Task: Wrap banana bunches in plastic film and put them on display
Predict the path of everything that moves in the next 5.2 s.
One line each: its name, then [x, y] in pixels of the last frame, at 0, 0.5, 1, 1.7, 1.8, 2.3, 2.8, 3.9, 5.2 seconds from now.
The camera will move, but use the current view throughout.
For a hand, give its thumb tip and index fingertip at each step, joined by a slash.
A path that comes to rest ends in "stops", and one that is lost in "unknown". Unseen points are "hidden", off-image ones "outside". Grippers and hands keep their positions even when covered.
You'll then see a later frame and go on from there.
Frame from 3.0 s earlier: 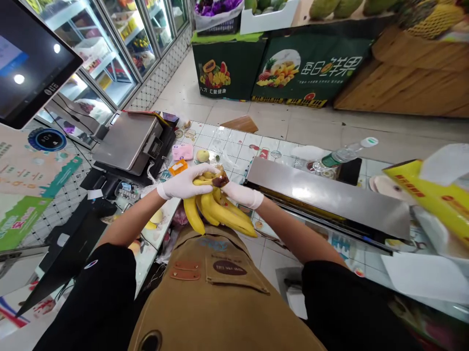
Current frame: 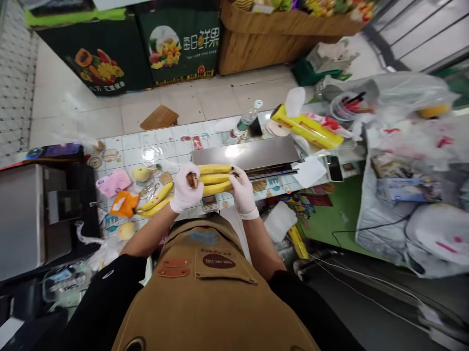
large yellow banana bunch: [210, 179] [261, 160] [257, 160] [250, 162] stops
left hand: [199, 181]/[194, 178] [251, 159]/[251, 155] [248, 160]/[243, 153] [241, 175]/[236, 154] [242, 172]/[235, 153] [244, 174]/[230, 143] [225, 176]/[217, 166] [216, 182]/[216, 188] [231, 198]/[233, 183]
right hand: [229, 174]/[229, 162] [262, 151]/[261, 147] [273, 144]/[265, 148] [263, 166]/[259, 153] [260, 163]/[257, 149] [260, 152]/[256, 146] [282, 167]/[278, 172] [269, 172]/[267, 179] [271, 173]/[267, 179]

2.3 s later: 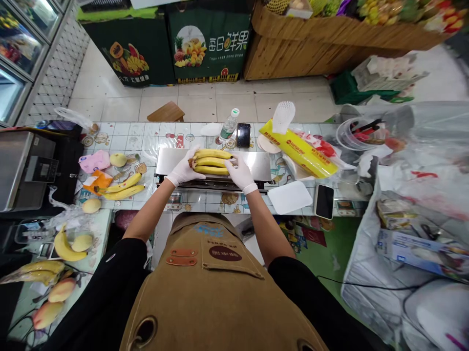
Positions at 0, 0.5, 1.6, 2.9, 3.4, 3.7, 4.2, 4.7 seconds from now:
left hand: [205, 178]/[199, 146] [186, 175]/[182, 164] [179, 179]/[180, 185] [187, 198]/[200, 186] [186, 196]/[200, 188] [186, 196]/[200, 185] stops
right hand: [224, 160]/[229, 155] [248, 181]/[246, 185] [238, 184]/[235, 190] stops

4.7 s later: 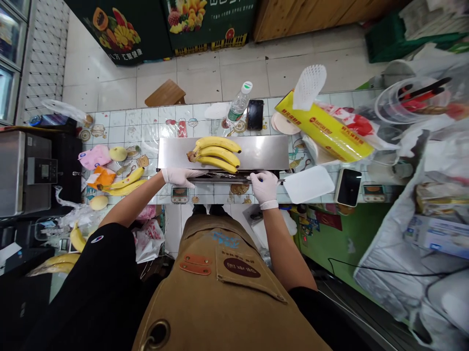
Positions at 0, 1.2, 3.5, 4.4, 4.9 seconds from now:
large yellow banana bunch: [216, 154] [216, 154] [219, 152] [218, 159] [217, 169]
clear plastic film sheet: hidden [223, 190] [218, 157] [218, 162] [217, 172]
right hand: [251, 173]/[249, 181] [249, 195]/[249, 202] [237, 139]/[227, 143] unknown

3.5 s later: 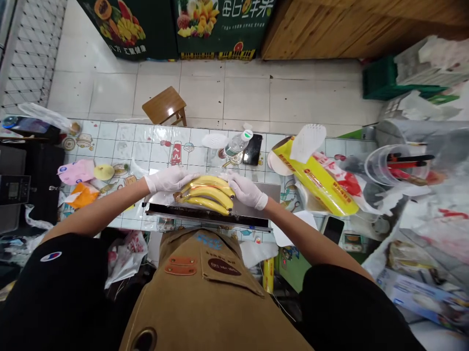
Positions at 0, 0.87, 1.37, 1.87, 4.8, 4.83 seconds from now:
large yellow banana bunch: [208, 194] [207, 201] [205, 206] [207, 210] [204, 235] [204, 235]
clear plastic film sheet: [207, 197] [206, 203] [205, 210] [206, 213] [206, 236] [207, 236]
left hand: [196, 177]/[200, 184] [194, 198]/[201, 188] [187, 199]/[191, 196] [185, 214]/[194, 207] [252, 231]/[251, 225] [251, 230]/[250, 224]

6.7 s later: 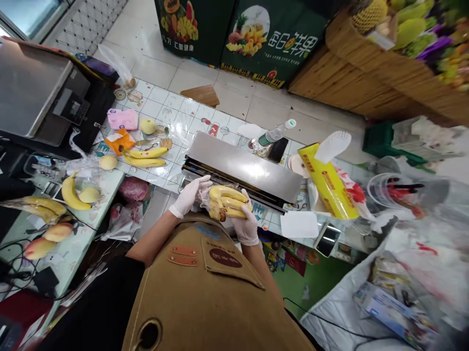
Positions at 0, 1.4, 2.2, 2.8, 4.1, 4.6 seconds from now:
large yellow banana bunch: [228, 203] [167, 205] outside outside outside outside
clear plastic film sheet: [224, 202] [166, 206] outside outside outside outside
left hand: [201, 176]/[208, 177] [137, 216]/[136, 202] outside outside outside outside
right hand: [242, 204]/[244, 191] [172, 185]/[164, 188] outside outside outside outside

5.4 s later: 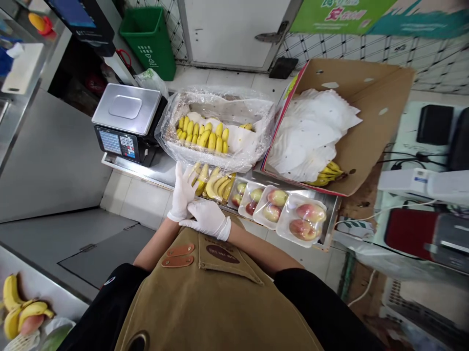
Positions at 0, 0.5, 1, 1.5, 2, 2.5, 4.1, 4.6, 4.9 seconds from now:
left hand: [177, 170]/[177, 160] [170, 150]/[182, 142] [201, 138]/[192, 156] [224, 146]/[205, 160] [296, 230]/[262, 218] outside/[371, 326] outside unknown
right hand: [178, 219]/[190, 214] [173, 207]/[181, 211] [191, 187]/[192, 193] [207, 195]/[205, 200] [250, 248]/[246, 247] outside unknown

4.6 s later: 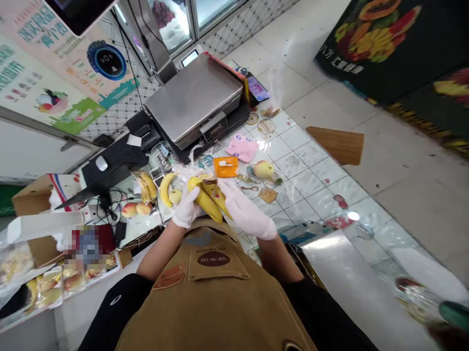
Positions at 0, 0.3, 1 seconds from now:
pair of yellow bananas: [209, 198] [203, 199] [200, 99]
left hand: [198, 185]/[202, 173] [175, 178]/[190, 173] [174, 198]/[178, 187]
right hand: [222, 200]/[208, 178] [230, 210]/[218, 186] [221, 93]/[215, 102]

